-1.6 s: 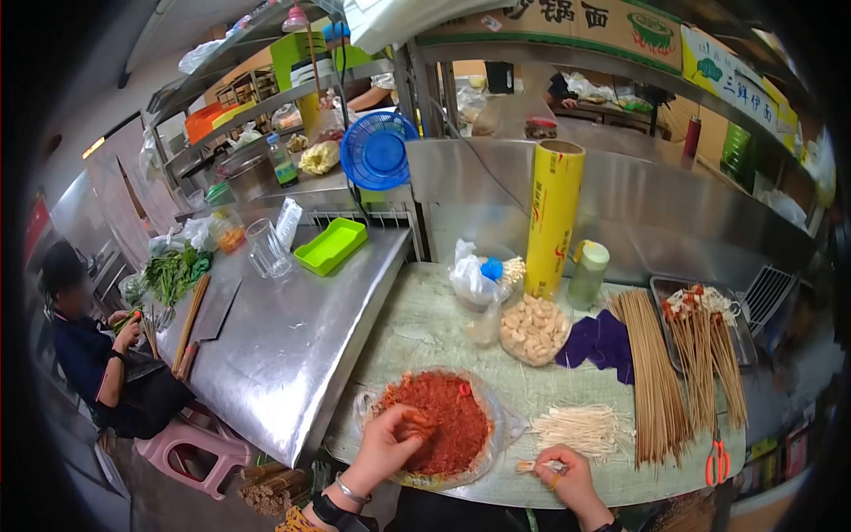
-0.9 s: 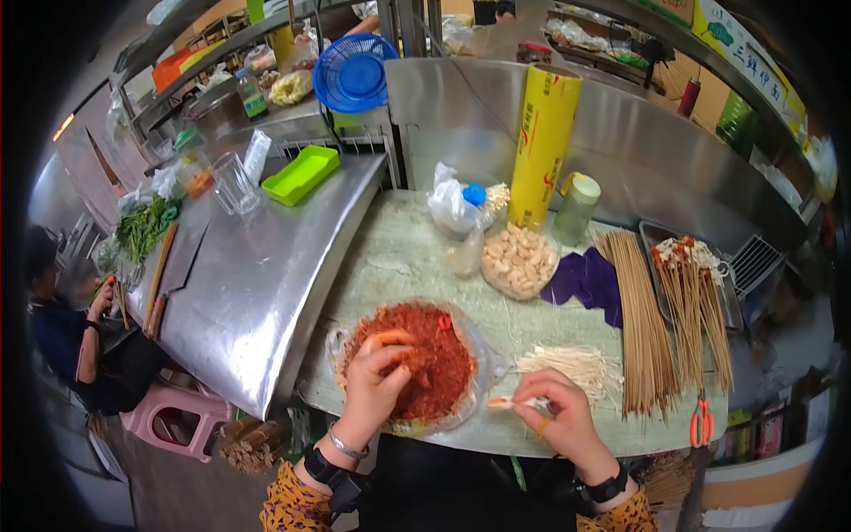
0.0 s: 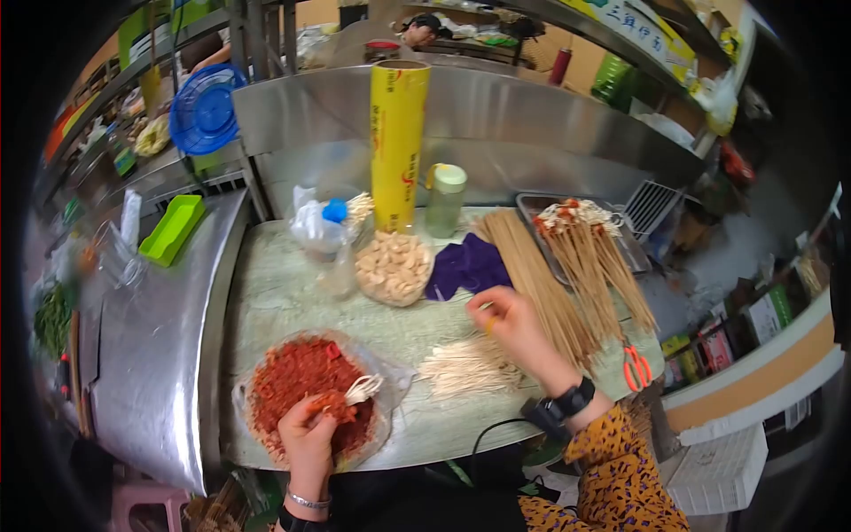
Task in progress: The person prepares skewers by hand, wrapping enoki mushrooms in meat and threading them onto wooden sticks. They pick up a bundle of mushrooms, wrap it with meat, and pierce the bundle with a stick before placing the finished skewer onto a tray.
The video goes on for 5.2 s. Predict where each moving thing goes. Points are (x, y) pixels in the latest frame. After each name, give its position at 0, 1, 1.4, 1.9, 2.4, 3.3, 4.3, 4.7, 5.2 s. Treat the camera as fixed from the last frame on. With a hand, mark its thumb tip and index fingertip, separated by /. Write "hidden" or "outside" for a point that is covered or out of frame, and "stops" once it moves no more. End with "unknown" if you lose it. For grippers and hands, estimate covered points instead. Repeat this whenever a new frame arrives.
small enoki mushroom bundle: (360, 390) (336, 377) (326, 362) (354, 380) (347, 375) (325, 361) (321, 361) (390, 278) (572, 206)
red marinated meat slice: (334, 406) (317, 401) (320, 389) (337, 402) (336, 400) (325, 391) (327, 388) (377, 294) (562, 213)
pair of wooden skewers: hidden (558, 262) (445, 365) (459, 359) (469, 352) (443, 399) (467, 446) (483, 339) (587, 259)
left hand: (333, 415)/(333, 397) (314, 405)/(309, 388) (310, 397)/(307, 381) (330, 413)/(330, 389) (328, 408)/(328, 386) (318, 400)/(313, 377) (321, 403)/(314, 382) (283, 411)/(262, 380) (284, 407)/(270, 382)
right hand: (473, 314)/(473, 308) (557, 261)/(551, 265) (437, 373)/(430, 368) (440, 348)/(420, 357) (426, 355)/(411, 361) (425, 390)/(407, 391) (353, 412)/(343, 401) (523, 333)/(504, 325) (591, 251)/(583, 245)

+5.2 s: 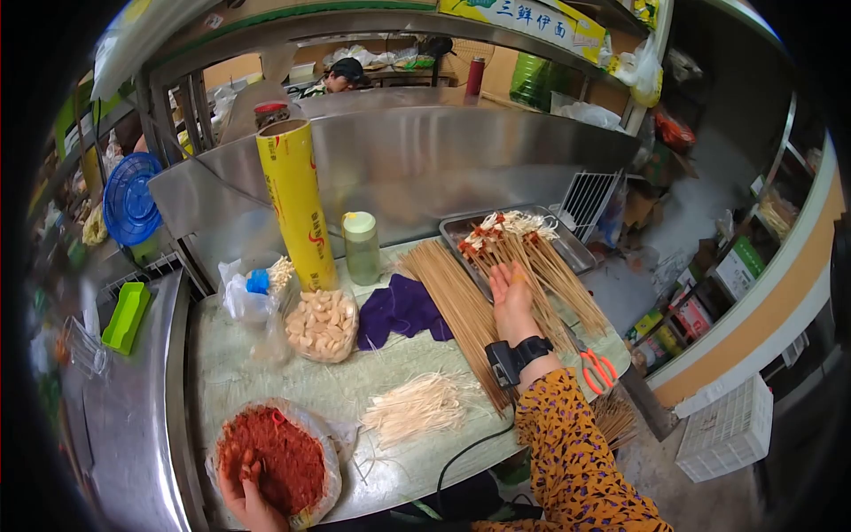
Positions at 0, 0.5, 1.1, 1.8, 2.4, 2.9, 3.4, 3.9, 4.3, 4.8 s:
small enoki mushroom bundle: hidden hidden (386, 391) (441, 328) (398, 386) (333, 444) (324, 448) (339, 448) (382, 463) (383, 463)
left hand: (242, 474)/(226, 453) (248, 476)/(232, 453) (250, 478)/(240, 455) (250, 478)/(242, 457) (268, 475)/(261, 454) (341, 465)/(337, 452) (307, 462)/(304, 450) (271, 468)/(256, 442) (249, 494)/(247, 485) (282, 482)/(283, 469)
right hand: (518, 266)/(510, 261) (398, 382)/(394, 371) (389, 393)/(388, 386) (451, 320)/(448, 318) (406, 358)/(402, 352) (334, 456)/(328, 451) (325, 464)/(310, 428) (345, 448)/(343, 442) (384, 469)/(385, 462) (385, 469)/(386, 461)

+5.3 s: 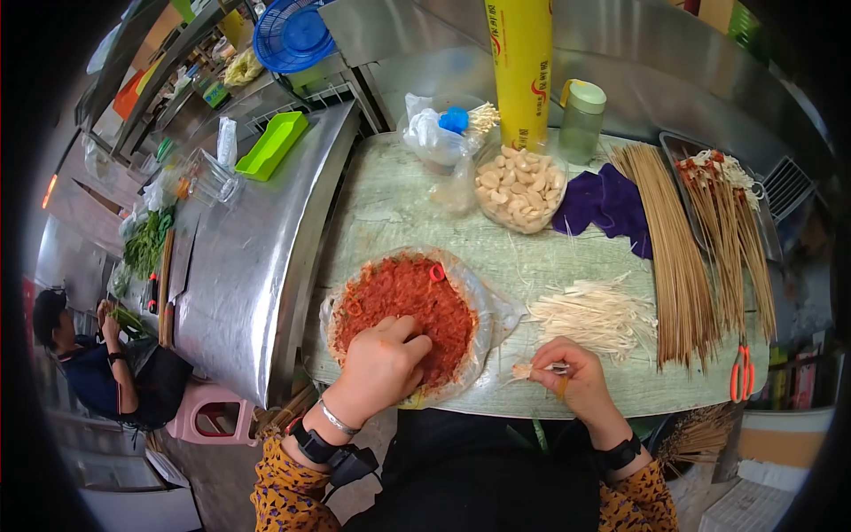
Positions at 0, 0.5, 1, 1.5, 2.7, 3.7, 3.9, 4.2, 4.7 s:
small enoki mushroom bundle: (535, 371) (536, 369) (531, 373) (454, 387) (447, 326) (417, 298) (421, 305) (429, 317) (440, 317)
red marinated meat slice: hidden (380, 312) (371, 328) (415, 363) (419, 333) (408, 323) (412, 330) (414, 334) (424, 335)
pair of wooden skewers: hidden hidden hidden hidden hidden (559, 289) (534, 314) (552, 328) (580, 290)
left hand: (417, 362)/(421, 352) (382, 323)/(381, 316) (356, 314)/(367, 306) (398, 337)/(422, 337) (412, 345)/(415, 328) (393, 327)/(394, 303) (391, 330)/(393, 305) (399, 342)/(403, 317) (412, 343)/(413, 313)
right hand: (535, 378)/(539, 369) (535, 377)/(539, 368) (531, 379)/(536, 372) (470, 392)/(465, 377) (674, 253)/(683, 245) (561, 278)/(556, 278) (498, 326)/(487, 325) (514, 317)/(490, 331) (532, 279)/(512, 293)

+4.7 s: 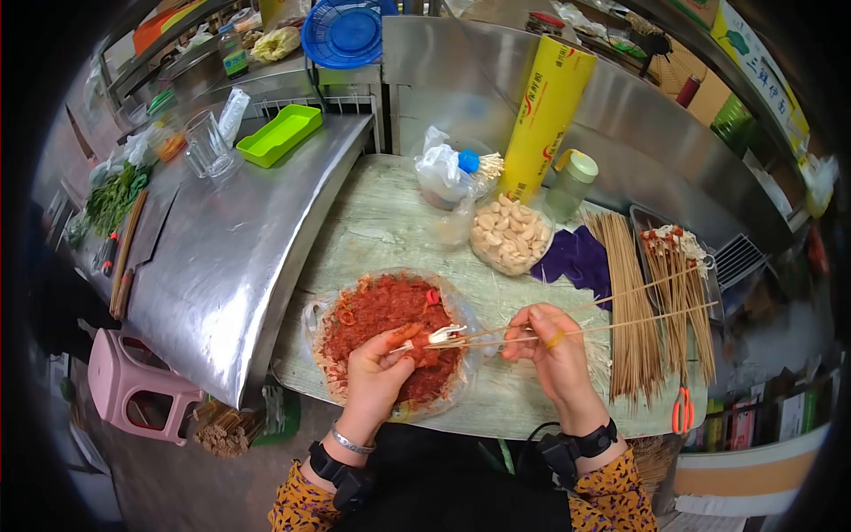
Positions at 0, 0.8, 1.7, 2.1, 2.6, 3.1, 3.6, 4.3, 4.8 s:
small enoki mushroom bundle: (444, 335) (442, 335) (410, 312) (425, 316) (590, 226) (677, 232) hidden hidden hidden
red marinated meat slice: (422, 351) (421, 354) (400, 342) (415, 346) (572, 242) (666, 237) hidden hidden hidden
pair of wooden skewers: (576, 322) (586, 322) (538, 442) (495, 446) (640, 323) (677, 287) hidden hidden hidden
left hand: (414, 356)/(418, 329) (411, 351)/(419, 337) (389, 342)/(394, 321) (396, 347)/(401, 328) (376, 337)/(370, 303) (377, 341)/(373, 312) (390, 342)/(385, 316) stops
right hand: (538, 310)/(518, 320) (536, 313)/(516, 321) (476, 401)/(472, 390) (436, 389)/(433, 377) (657, 334)/(647, 321) (689, 275)/(684, 269) (566, 327)/(566, 319) (574, 317)/(576, 307) (559, 325)/(559, 316)

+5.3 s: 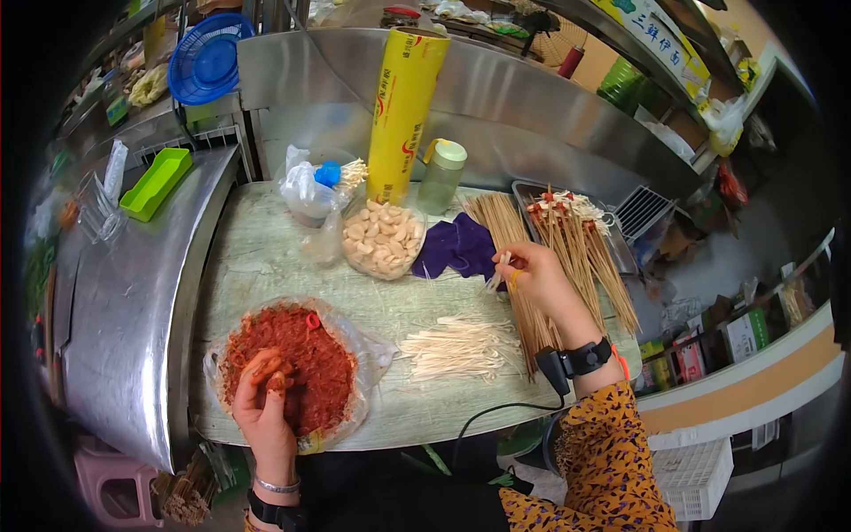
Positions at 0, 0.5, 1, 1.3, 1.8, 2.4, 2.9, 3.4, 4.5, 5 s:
small enoki mushroom bundle: (499, 273) (491, 272) (447, 321) (447, 319) (498, 282) (475, 315) (468, 327) (477, 306) (396, 379) (387, 379)
left hand: (278, 381)/(271, 359) (282, 383)/(272, 357) (281, 381)/(272, 358) (280, 380)/(271, 357) (279, 383)/(272, 359) (281, 385)/(274, 358) (281, 382)/(273, 358) (278, 380)/(272, 356) (399, 395)/(394, 374) (383, 410)/(391, 379)
right hand: (500, 271)/(499, 260) (484, 278)/(485, 274) (458, 316)/(450, 312) (454, 315)/(451, 309) (505, 272)/(506, 268) (482, 296)/(476, 291) (453, 309)/(453, 304) (469, 301)/(467, 295) (411, 388)/(407, 379) (394, 385)/(387, 378)

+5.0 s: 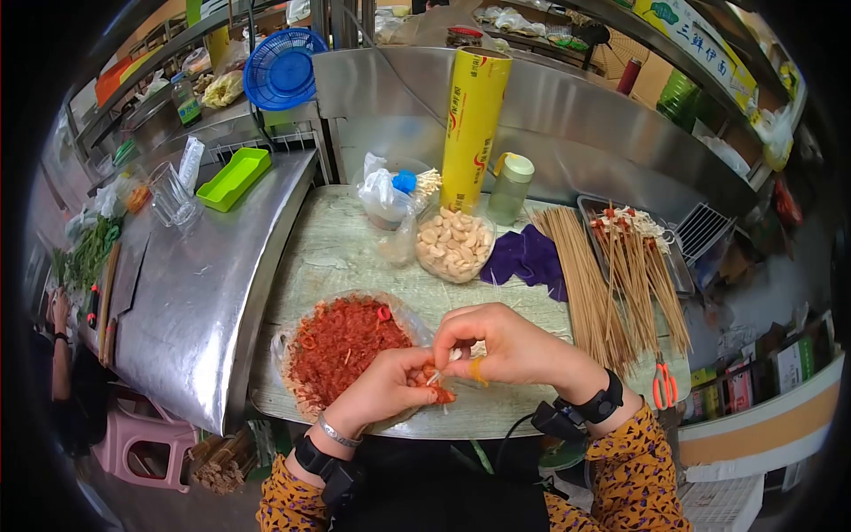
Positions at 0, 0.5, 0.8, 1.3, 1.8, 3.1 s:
small enoki mushroom bundle: (448, 366) (430, 353) (424, 348) (439, 359) (465, 388) (464, 391)
left hand: (439, 396)/(451, 368) (412, 367)/(420, 345) (397, 359)/(398, 342) (408, 375)/(410, 359) (329, 371)/(332, 357) (332, 364)/(341, 344)
right hand: (454, 369)/(449, 362) (441, 363)/(439, 356) (432, 364)/(428, 323) (435, 369)/(431, 359) (464, 394)/(466, 385) (466, 396)/(467, 387)

